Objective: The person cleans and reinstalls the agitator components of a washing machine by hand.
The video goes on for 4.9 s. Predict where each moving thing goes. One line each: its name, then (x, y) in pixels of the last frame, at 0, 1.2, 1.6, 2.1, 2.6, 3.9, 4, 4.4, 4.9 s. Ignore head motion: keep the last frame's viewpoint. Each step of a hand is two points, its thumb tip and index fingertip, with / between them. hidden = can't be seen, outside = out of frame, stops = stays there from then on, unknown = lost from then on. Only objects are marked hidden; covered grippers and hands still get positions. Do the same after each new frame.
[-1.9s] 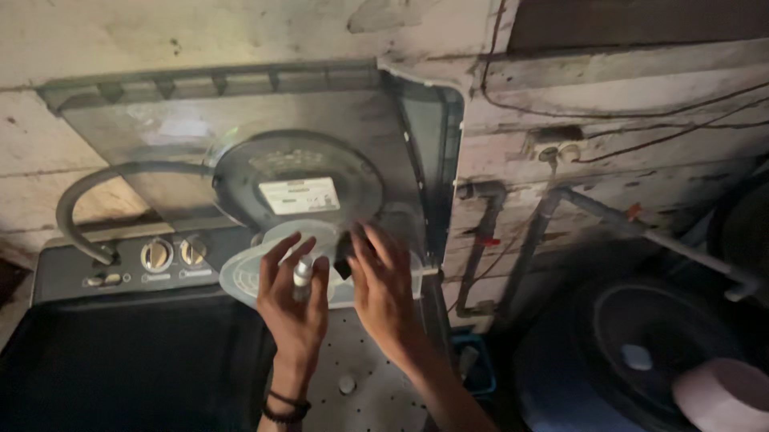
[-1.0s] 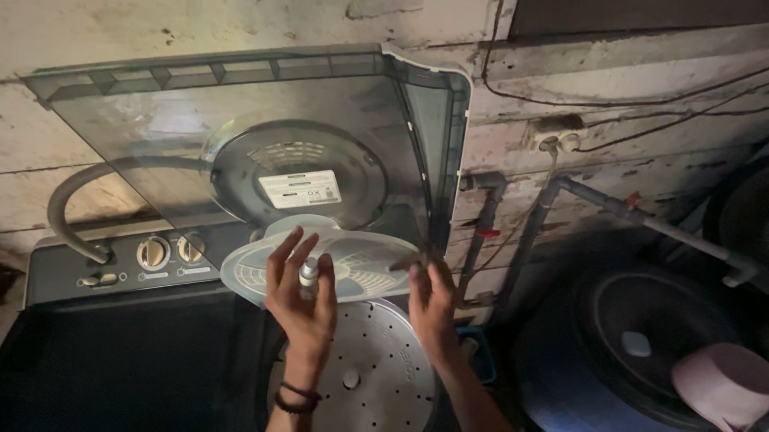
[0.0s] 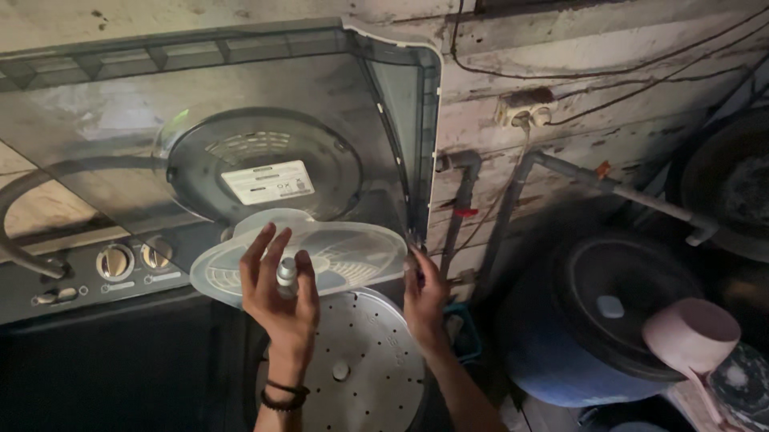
small dark scrubbing cloth: (413, 256) (408, 284) (410, 267) (410, 274) (409, 279) (406, 260) (402, 256) (406, 263) (410, 277)
right hand: (409, 265)/(413, 251) (398, 282)/(409, 293) (401, 271)/(404, 267) (399, 271)/(399, 265) (400, 276)/(406, 266) (393, 251)/(402, 248) (392, 248)/(400, 244) (394, 257)/(402, 254) (397, 275)/(404, 268)

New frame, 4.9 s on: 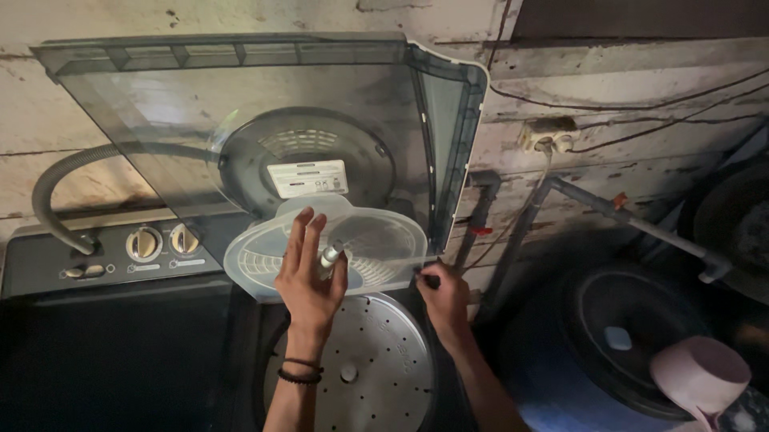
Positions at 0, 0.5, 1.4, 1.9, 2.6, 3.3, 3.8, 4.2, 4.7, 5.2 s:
small clear spray bottle: (327, 260) (326, 262) (331, 262) (330, 261) (328, 259) (326, 260) (307, 265) (318, 298) (353, 345) (372, 359)
small dark scrubbing cloth: (429, 280) hidden hidden (430, 266) (431, 282) (434, 300) (436, 305) hidden hidden hidden
left hand: (338, 255)/(321, 216) (336, 250)/(317, 217) (340, 249)/(319, 216) (341, 244)/(319, 210) (339, 245)/(316, 212) (339, 246)/(319, 208) (327, 248)/(306, 210) (338, 290)/(334, 279) (369, 334)/(367, 357) (393, 347)/(387, 365)
right hand: (417, 276)/(424, 270) (389, 218)/(384, 200) (419, 247)/(415, 226) (424, 266)/(431, 249) (428, 299)/(424, 291) (433, 310)/(432, 299) (434, 315)/(433, 303) (440, 294)/(430, 279) (441, 356)/(437, 343) (447, 361)/(443, 346)

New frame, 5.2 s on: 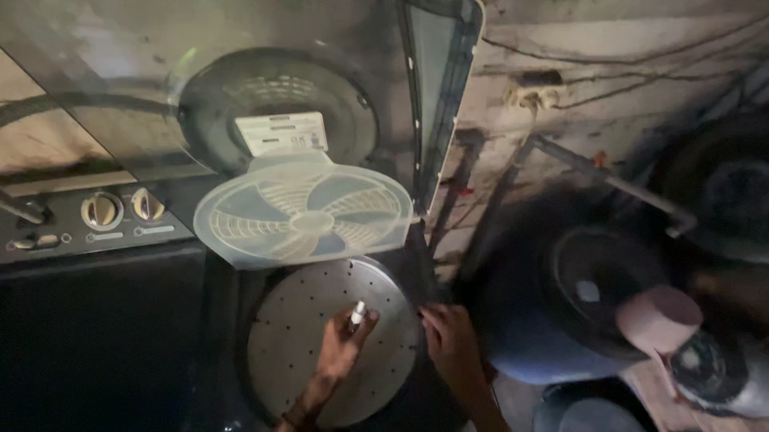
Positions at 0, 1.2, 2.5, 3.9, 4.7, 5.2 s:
small clear spray bottle: (353, 324) (319, 364) (317, 381) (251, 385) (235, 401) outside
round grey perforated spin cover: (334, 340) (334, 340) (334, 340) (327, 326) (336, 326) (323, 335)
left hand: (375, 312)/(369, 329) (340, 354)/(335, 364) (340, 373)/(330, 390) (261, 364)/(262, 373) (240, 376)/(247, 383) (191, 416)/(205, 416)
right hand: (428, 323)/(425, 309) (420, 329)/(425, 320) (424, 336)/(422, 326) (314, 330)/(336, 310) (333, 316)/(350, 308) (327, 323)/(336, 307)

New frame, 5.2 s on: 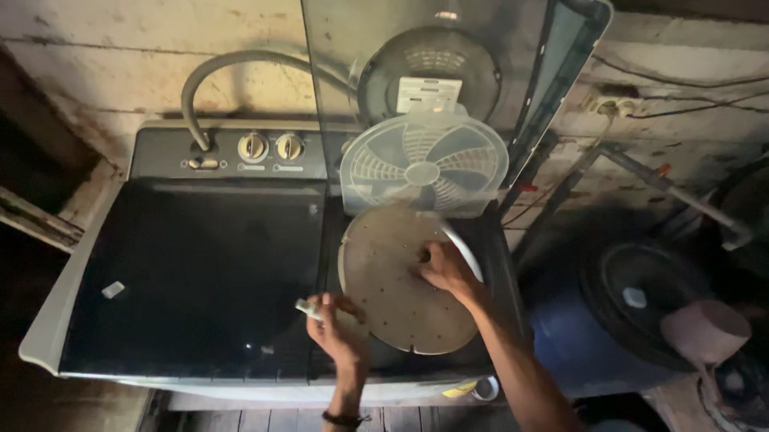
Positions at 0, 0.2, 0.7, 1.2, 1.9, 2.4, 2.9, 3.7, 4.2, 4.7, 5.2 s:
small clear spray bottle: (330, 319) (313, 323) (221, 351) (184, 309) (205, 301) (194, 304) (192, 307) (186, 312) (190, 311) (188, 311) (177, 325)
small dark scrubbing cloth: (424, 256) (413, 258) hidden hidden (261, 275) (250, 282) (254, 281) (250, 281) (265, 270) (273, 271) (271, 267)
round grey perforated spin cover: (411, 276) (404, 273) (317, 275) (264, 264) (258, 254) (241, 259) stops
left hand: (326, 299)/(333, 304) (315, 302)/(321, 306) (236, 335)/(241, 336) (203, 292)/(203, 297) (219, 289)/(228, 293) (206, 293)/(221, 295) (199, 291)/(218, 302) (183, 288)/(202, 296) (191, 291)/(206, 302) (172, 292)/(206, 290) (140, 286)/(173, 320)
right hand: (414, 267)/(422, 257) (405, 271)/(414, 255) (310, 269)/(328, 256) (255, 257)/(274, 249) (245, 274)/(258, 269) (234, 279)/(250, 278) (236, 280)/(249, 276) (241, 276)/(252, 266) (260, 265)/(261, 256) (271, 265)/(272, 260) (270, 265)/(273, 256)

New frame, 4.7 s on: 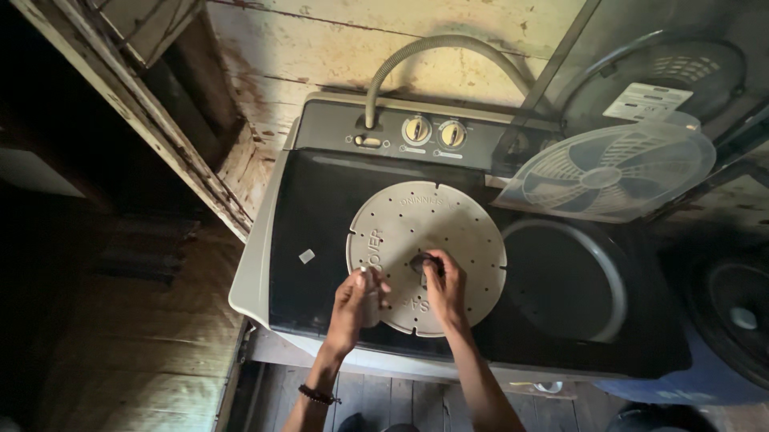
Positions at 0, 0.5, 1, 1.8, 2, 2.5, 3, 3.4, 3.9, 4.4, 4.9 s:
small clear spray bottle: (369, 296) (359, 308) (360, 298) (359, 284) (355, 280) (364, 287) (360, 290) (356, 286) (362, 288) (344, 289) (346, 277)
small dark scrubbing cloth: (427, 266) (426, 262) (429, 262) (430, 260) (419, 259) (418, 262) (425, 262) (455, 262) (459, 262) (452, 260) (397, 272)
left hand: (360, 277)/(381, 278) (328, 266)/(355, 303) (340, 259)/(367, 294) (352, 253)/(368, 269) (343, 248)/(369, 277) (374, 261)/(381, 280) (358, 259)/(378, 271) (350, 253)/(366, 286) (359, 255)/(369, 291) (336, 259)/(355, 289) (360, 278)/(346, 259)
right hand: (427, 260)/(426, 255) (426, 260)/(428, 252) (428, 259)/(427, 252) (425, 255)/(427, 244) (417, 261)/(419, 248) (416, 262)/(419, 250) (419, 259)/(422, 247) (452, 257)/(458, 246) (456, 257)/(461, 247) (448, 256)/(454, 245) (402, 281)/(395, 265)

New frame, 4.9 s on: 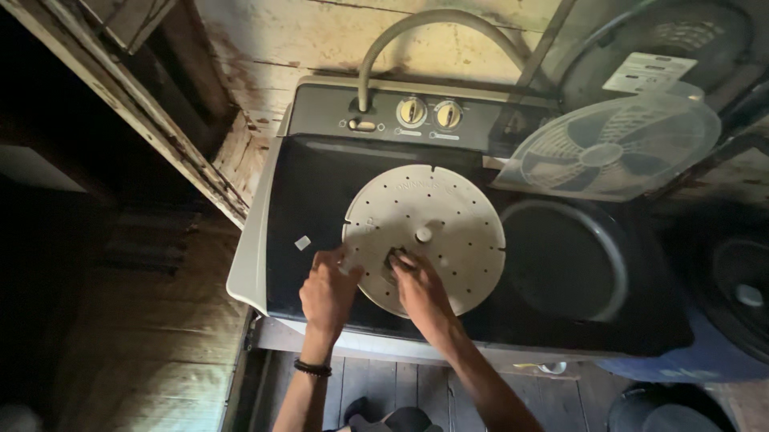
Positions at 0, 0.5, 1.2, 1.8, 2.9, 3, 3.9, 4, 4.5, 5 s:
small dark scrubbing cloth: (394, 263) (395, 260) (386, 223) (369, 237) (368, 208) (385, 186) (378, 208) (399, 184) (395, 189) (365, 210)
right hand: (399, 271)/(393, 255) (408, 269)/(391, 260) (396, 226)/(383, 215) (381, 242)/(365, 235) (372, 210)/(366, 209) (388, 185)/(380, 185) (384, 213)/(366, 212) (395, 191)/(393, 201) (397, 187)/(394, 193) (377, 211)/(368, 211)

